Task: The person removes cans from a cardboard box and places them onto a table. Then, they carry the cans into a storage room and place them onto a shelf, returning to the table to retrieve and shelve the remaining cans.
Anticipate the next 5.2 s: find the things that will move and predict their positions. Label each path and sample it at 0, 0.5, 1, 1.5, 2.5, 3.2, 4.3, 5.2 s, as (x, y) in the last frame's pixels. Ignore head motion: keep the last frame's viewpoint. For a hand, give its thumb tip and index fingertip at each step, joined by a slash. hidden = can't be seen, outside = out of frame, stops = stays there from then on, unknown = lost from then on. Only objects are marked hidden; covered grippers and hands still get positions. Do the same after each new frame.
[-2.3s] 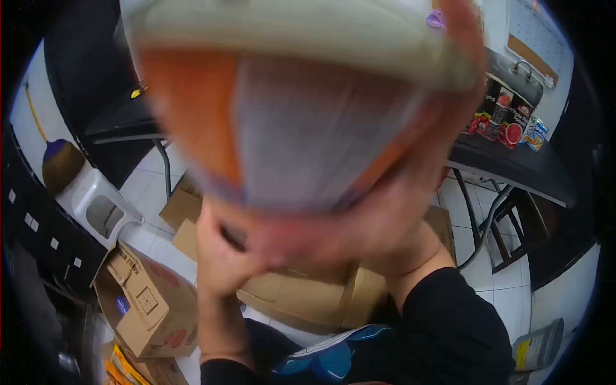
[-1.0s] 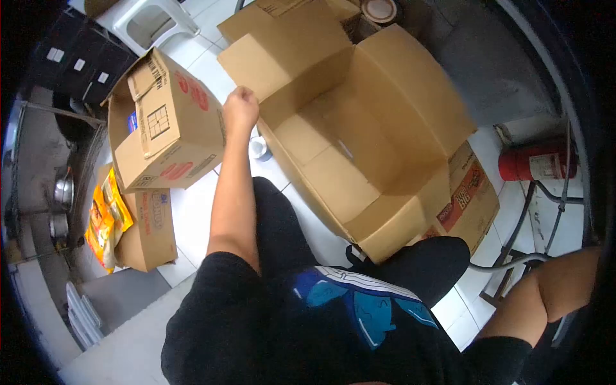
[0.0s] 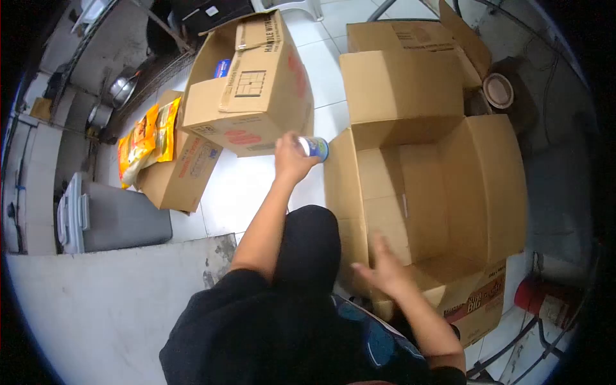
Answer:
large open cardboard box: (424, 193) (437, 175) (480, 193) hidden hidden hidden hidden hidden
tall blue Cow Bell milk can: (313, 148) (289, 203) (245, 257) (126, 271) (81, 269) (50, 110) hidden hidden
left hand: (315, 163)/(299, 138) (285, 222)/(282, 191) (245, 280)/(239, 230) (122, 293)/(119, 251) (79, 287)/(69, 253) (45, 130)/(57, 87) unknown
right hand: (364, 264)/(382, 230) (384, 249)/(387, 244) (351, 301)/(360, 278) unknown

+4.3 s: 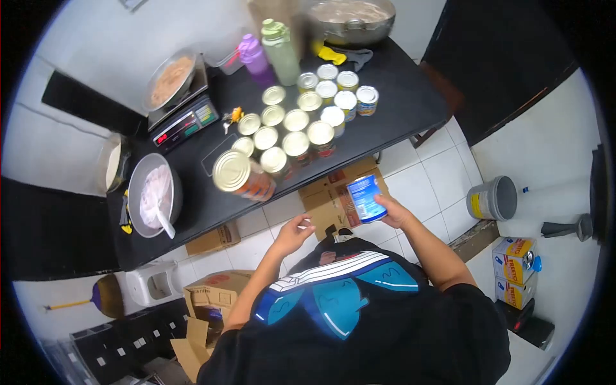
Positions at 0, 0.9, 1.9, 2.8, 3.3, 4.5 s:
tall blue Cow Bell milk can: (367, 198) (433, 198) (480, 181) (493, 162) (512, 187) (542, 318)
short yellow and blue milk can: (367, 100) (367, 100) (372, 93) (404, 94) (453, 104) (557, 277)
short yellow and blue milk can: (345, 104) (352, 100) (359, 98) (405, 102) (451, 120) (560, 276)
left hand: (313, 228)/(309, 217) (352, 112)/(352, 88) (387, 101)/(363, 83) (409, 99)/(403, 79) (452, 83)/(456, 105) (568, 267)/(557, 283)
right hand: (374, 196)/(363, 197) (445, 199)/(428, 189) (490, 183)/(478, 174) (502, 162)/(486, 157) (518, 180)/(506, 172) (544, 325)/(539, 315)

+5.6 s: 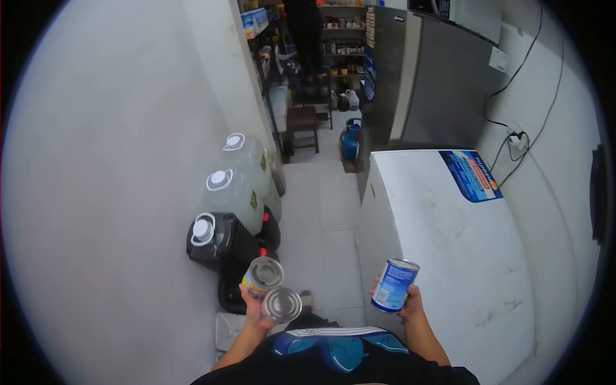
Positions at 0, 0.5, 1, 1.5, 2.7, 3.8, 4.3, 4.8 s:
tall blue Cow Bell milk can: (395, 285) (351, 173) (338, 120) (321, 90) (327, 65) (330, 62) (348, 69) (356, 71)
short yellow and blue milk can: (263, 276) (248, 164) (254, 131) (268, 94) (286, 74) (291, 73) (302, 68) (310, 66)
short yellow and blue milk can: (281, 306) (256, 188) (265, 144) (274, 103) (292, 79) (293, 78) (304, 72) (311, 71)
left hand: (236, 284)/(272, 277) (229, 167)/(256, 168) (242, 132)/(258, 133) (255, 95)/(271, 97) (277, 74)/(290, 77) (282, 72)/(295, 75) (295, 66)/(306, 70) (303, 65)/(314, 69)
right hand: (412, 285)/(387, 270) (369, 166)/(348, 168) (349, 110)/(331, 118) (330, 83)/(316, 89) (335, 61)/(322, 64) (328, 62)/(336, 61) (347, 68)/(353, 69) (360, 69)/(355, 72)

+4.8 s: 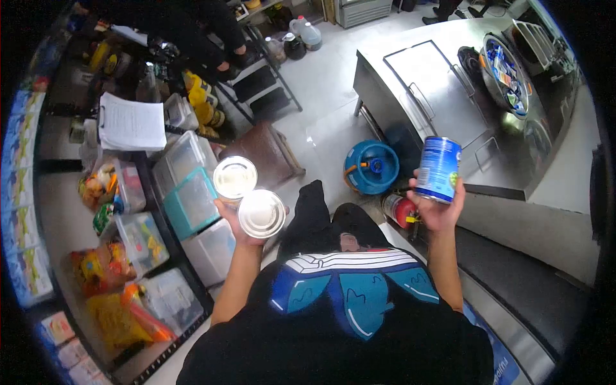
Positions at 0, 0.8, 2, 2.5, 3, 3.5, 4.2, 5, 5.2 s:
tall blue Cow Bell milk can: (438, 169) (372, 34) outside hidden hidden hidden hidden hidden hidden
short yellow and blue milk can: (235, 179) (233, 75) outside outside outside outside outside outside outside
short yellow and blue milk can: (261, 214) (250, 101) outside outside outside outside outside outside outside
left hand: (212, 201)/(256, 179) (219, 85)/(245, 72) outside outside outside outside outside outside outside
right hand: (462, 179)/(428, 163) (387, 32)/(365, 32) outside unknown

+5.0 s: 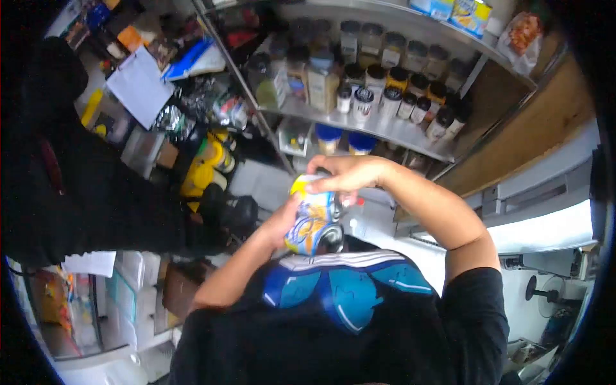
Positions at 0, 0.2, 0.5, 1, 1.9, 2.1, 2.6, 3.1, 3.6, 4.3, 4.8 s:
short yellow and blue milk can: (313, 194) (337, 199) (390, 196) (433, 214) (446, 212) (454, 221) (460, 224) (465, 230) (465, 219) (465, 163) outside
short yellow and blue milk can: (312, 236) (315, 237) (322, 212) outside outside stops
short yellow and blue milk can: (433, 7) (433, 7) (433, 7) (433, 7) (433, 7) (433, 7) (433, 7) (433, 7) (433, 7) outside outside
left hand: (295, 188)/(322, 198) (310, 209)/(333, 208) (315, 227)/(326, 190) outside outside outside unknown
right hand: (309, 187)/(313, 178) (344, 191)/(328, 177) (413, 195)/(383, 165) (446, 224)/(424, 192) (460, 222)/(442, 192) (464, 230)/(450, 201) (469, 233)/(457, 207) (472, 239)/(464, 215) (474, 228)/(464, 201) (464, 179)/(468, 136) (435, 3)/outside

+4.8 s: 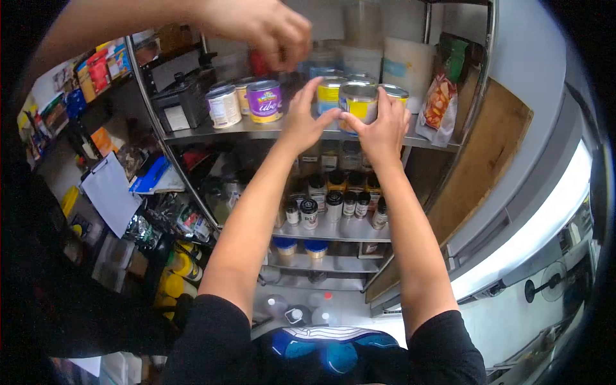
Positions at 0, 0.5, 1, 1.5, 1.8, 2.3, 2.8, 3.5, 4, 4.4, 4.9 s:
short yellow and blue milk can: (358, 106) (361, 106) (343, 104) (343, 104) (343, 104) (343, 104) hidden hidden hidden hidden hidden
short yellow and blue milk can: (396, 100) (390, 104) (388, 103) (385, 100) (379, 102) (356, 96) hidden hidden hidden hidden hidden
left hand: (342, 117)/(315, 75) (352, 119)/(319, 81) (342, 134)/(320, 102) (305, 203)/(289, 178) (275, 262)/(258, 243) (241, 342)/(226, 331) (256, 373)/(247, 366) outside outside outside outside
right hand: (351, 117)/(384, 90) (378, 116)/(404, 95) (368, 118)/(396, 102) (353, 120)/(379, 104) (364, 114)/(396, 98) (339, 120)/(353, 106) (349, 104)/(359, 94) (186, 233)/(200, 209) (90, 373)/(86, 361) unknown

